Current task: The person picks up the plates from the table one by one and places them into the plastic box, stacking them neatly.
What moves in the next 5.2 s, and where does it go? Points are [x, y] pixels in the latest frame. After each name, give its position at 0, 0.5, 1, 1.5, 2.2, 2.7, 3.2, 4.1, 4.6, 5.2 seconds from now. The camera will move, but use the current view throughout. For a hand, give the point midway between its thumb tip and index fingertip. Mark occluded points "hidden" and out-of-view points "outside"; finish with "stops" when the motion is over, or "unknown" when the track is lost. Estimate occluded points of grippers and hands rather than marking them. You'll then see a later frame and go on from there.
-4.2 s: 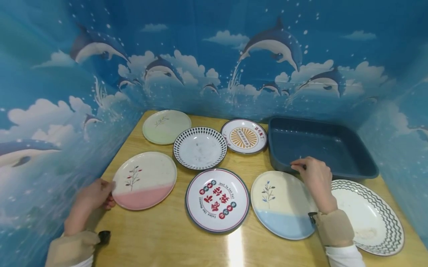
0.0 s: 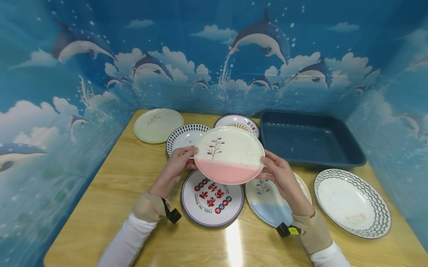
pink and cream plate: [229, 155] [231, 157] [236, 155] [251, 149] [297, 127] [305, 134] [299, 138] [292, 142] stops
left hand: [198, 148] [200, 148] [206, 145] [221, 138] [249, 140] [267, 140] stops
right hand: [261, 153] [261, 158] [267, 156] [282, 151] [326, 136] [332, 139] [324, 141] [313, 155] [312, 155] [310, 146]

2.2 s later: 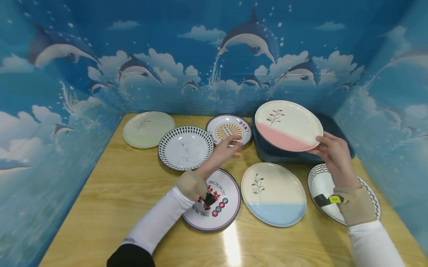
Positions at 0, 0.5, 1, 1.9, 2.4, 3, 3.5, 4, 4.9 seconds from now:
pink and cream plate: [288, 126] [296, 132] [290, 136] [283, 140] stops
left hand: [241, 140] [259, 139] [261, 140] [261, 139] [261, 139] [260, 139] [249, 136] [193, 117] unknown
right hand: [317, 133] [322, 136] [314, 137] [305, 151] [304, 151] [302, 143] [286, 151] [281, 157] [281, 158]

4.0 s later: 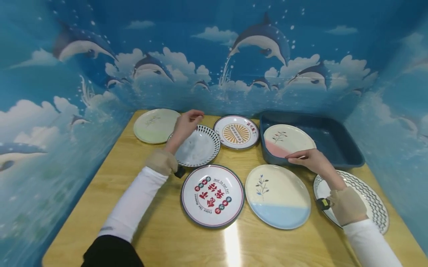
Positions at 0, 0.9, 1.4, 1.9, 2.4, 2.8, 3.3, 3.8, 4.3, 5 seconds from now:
green and cream plate: [157, 126] [158, 126] [158, 126] [158, 125] [153, 122] [148, 122] [159, 119] [183, 122] [209, 132] [232, 153]
right hand: [288, 159] [287, 160] [287, 160] [287, 160] [287, 160] [287, 160] [287, 161] [287, 160] [277, 147] [261, 157]

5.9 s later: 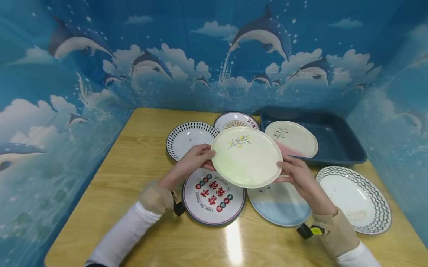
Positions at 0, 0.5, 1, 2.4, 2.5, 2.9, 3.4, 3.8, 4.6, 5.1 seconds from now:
green and cream plate: [247, 156] [271, 140] [302, 121] [296, 137] [296, 138] [294, 138] stops
left hand: [216, 150] [236, 127] [260, 135] [270, 141] [269, 141] [269, 140] [269, 141] [269, 141] [267, 138] [236, 118]
right hand: [277, 157] [302, 144] [330, 127] [323, 139] [322, 139] [320, 142] [319, 147] [315, 150] [318, 142] [294, 153]

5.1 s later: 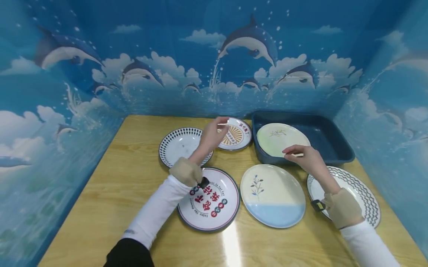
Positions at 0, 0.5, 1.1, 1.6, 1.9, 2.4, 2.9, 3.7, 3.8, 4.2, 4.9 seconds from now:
white deep plate with black dashed rim: [183, 148] [183, 148] [185, 149] [186, 149] [184, 148] [182, 146] [206, 145] [227, 164] [227, 165] [234, 163] [269, 130]
left hand: [227, 122] [164, 130] [164, 155] [165, 154] [163, 154] [160, 152] [179, 148] [199, 160] [200, 160] [205, 157] [235, 136]
right hand: [284, 155] [282, 159] [281, 159] [282, 159] [281, 159] [281, 154] [260, 148] [255, 167] [255, 167] [262, 165] [298, 137]

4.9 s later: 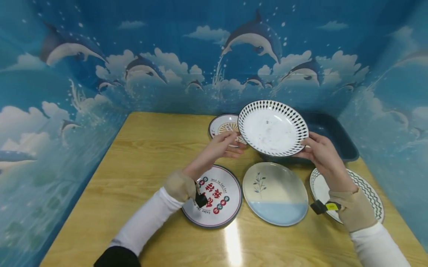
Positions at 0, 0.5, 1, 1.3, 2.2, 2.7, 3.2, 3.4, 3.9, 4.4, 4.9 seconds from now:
white deep plate with black dashed rim: [273, 128] [298, 124] [294, 133] [292, 135] [287, 136] stops
left hand: [238, 134] [256, 138] [263, 140] [263, 140] [263, 140] [263, 140] [254, 137] [235, 135] [188, 156] [187, 181] [186, 183]
right hand: [302, 135] [325, 131] [320, 138] [317, 140] [314, 143] [310, 144] [307, 147] [305, 148] [303, 149] stops

